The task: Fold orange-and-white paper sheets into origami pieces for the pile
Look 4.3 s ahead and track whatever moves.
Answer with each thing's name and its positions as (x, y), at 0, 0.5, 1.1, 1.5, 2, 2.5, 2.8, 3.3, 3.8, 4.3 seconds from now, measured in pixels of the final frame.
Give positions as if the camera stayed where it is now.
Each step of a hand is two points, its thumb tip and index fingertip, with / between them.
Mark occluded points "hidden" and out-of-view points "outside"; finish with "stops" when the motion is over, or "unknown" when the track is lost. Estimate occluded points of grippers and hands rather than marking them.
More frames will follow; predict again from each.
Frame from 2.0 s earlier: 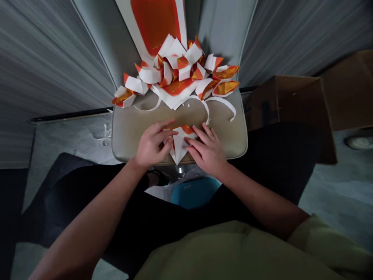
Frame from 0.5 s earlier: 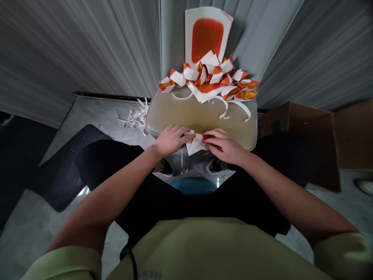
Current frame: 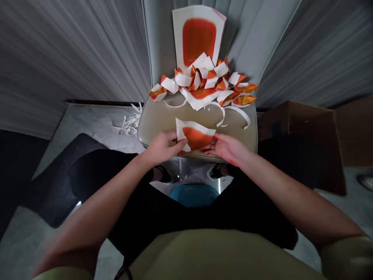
orange-and-white folded paper sheet: (195, 136) (206, 131) (205, 130) (204, 129) (204, 133) (206, 131) (201, 136) (202, 138) (199, 139) (202, 139)
left hand: (187, 140)/(185, 146) (200, 134)/(198, 140) (210, 128)/(207, 135) (206, 128)/(205, 135) (205, 122)/(203, 136) (199, 135)/(199, 139) (194, 143)/(195, 131) (192, 143)/(194, 140) (196, 143)/(192, 137) (197, 142)/(195, 129)
right hand: (211, 136)/(202, 139) (217, 131)/(213, 132) (225, 136)/(213, 127) (221, 141)/(208, 131) (210, 143)/(207, 142) (210, 138)/(213, 125) (204, 144)/(203, 135) (207, 142)/(205, 139) (209, 143)/(204, 141) (205, 139)/(204, 137)

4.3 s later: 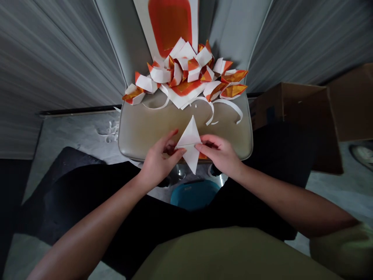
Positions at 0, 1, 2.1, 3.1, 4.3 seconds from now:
orange-and-white folded paper sheet: (191, 145) (190, 146) (191, 154) (190, 153) (190, 150)
left hand: (185, 149)/(181, 133) (183, 149)/(183, 136) (186, 154)/(189, 152) (182, 149)/(184, 145) (181, 143)/(181, 138)
right hand: (194, 145)/(193, 142) (194, 147)/(191, 142) (194, 152)/(190, 152) (196, 147)/(196, 144) (199, 140)/(196, 139)

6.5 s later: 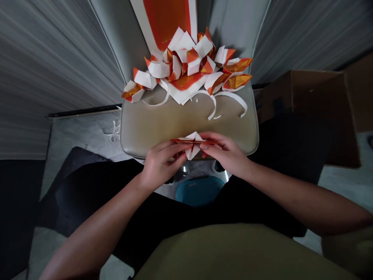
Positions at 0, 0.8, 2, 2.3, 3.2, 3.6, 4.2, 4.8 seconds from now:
left hand: (187, 152)/(192, 148) (184, 151)/(190, 146) (195, 151)/(198, 156) (194, 150)/(198, 152) (194, 152)/(193, 149) (193, 156)/(197, 148) (192, 154)/(193, 146) (192, 155)/(200, 149)

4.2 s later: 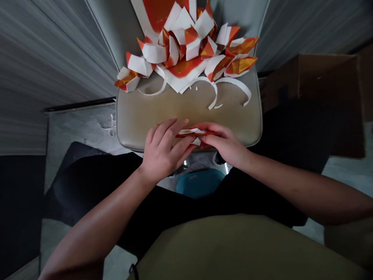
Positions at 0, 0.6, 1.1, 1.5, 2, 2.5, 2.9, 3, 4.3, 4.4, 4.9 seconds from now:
left hand: (191, 145)/(193, 137) (191, 146)/(199, 139) (190, 145)/(195, 135) (190, 145)/(195, 137) (190, 142)/(189, 135) (188, 142)/(190, 134) (188, 140)/(185, 133) (188, 140)/(186, 134) (189, 144)/(192, 141) (189, 144)/(193, 141) (190, 141)/(190, 136)
right hand: (198, 137)/(191, 130) (198, 134)/(192, 131) (199, 140)/(189, 131) (199, 140)/(188, 132) (196, 143)/(186, 134) (195, 139)/(184, 133) (193, 137)/(183, 136) (194, 138)/(183, 136) (199, 143)/(187, 142) (199, 144)/(187, 142) (197, 142)/(186, 139)

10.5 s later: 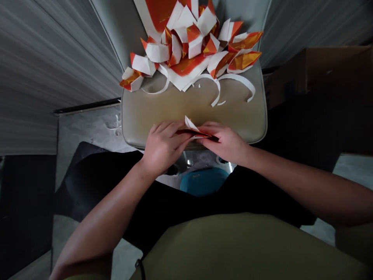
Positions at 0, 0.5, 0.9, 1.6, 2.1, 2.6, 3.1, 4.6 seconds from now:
orange-and-white folded paper sheet: (194, 131) (194, 131) (195, 132) (195, 133) (196, 122) (195, 127) (198, 132) (200, 116)
left hand: (191, 138)/(194, 135) (194, 139)/(191, 135) (193, 140)/(194, 139) (194, 140)/(194, 139) (191, 129)/(183, 114) (193, 130)/(191, 133) (193, 133)/(193, 132) (200, 130)/(197, 115)
right hand: (198, 138)/(186, 135) (200, 139)/(186, 135) (200, 139)/(187, 136) (199, 140)/(187, 138) (198, 129)/(199, 134) (196, 132)/(194, 127) (200, 131)/(199, 135) (198, 130)/(201, 119)

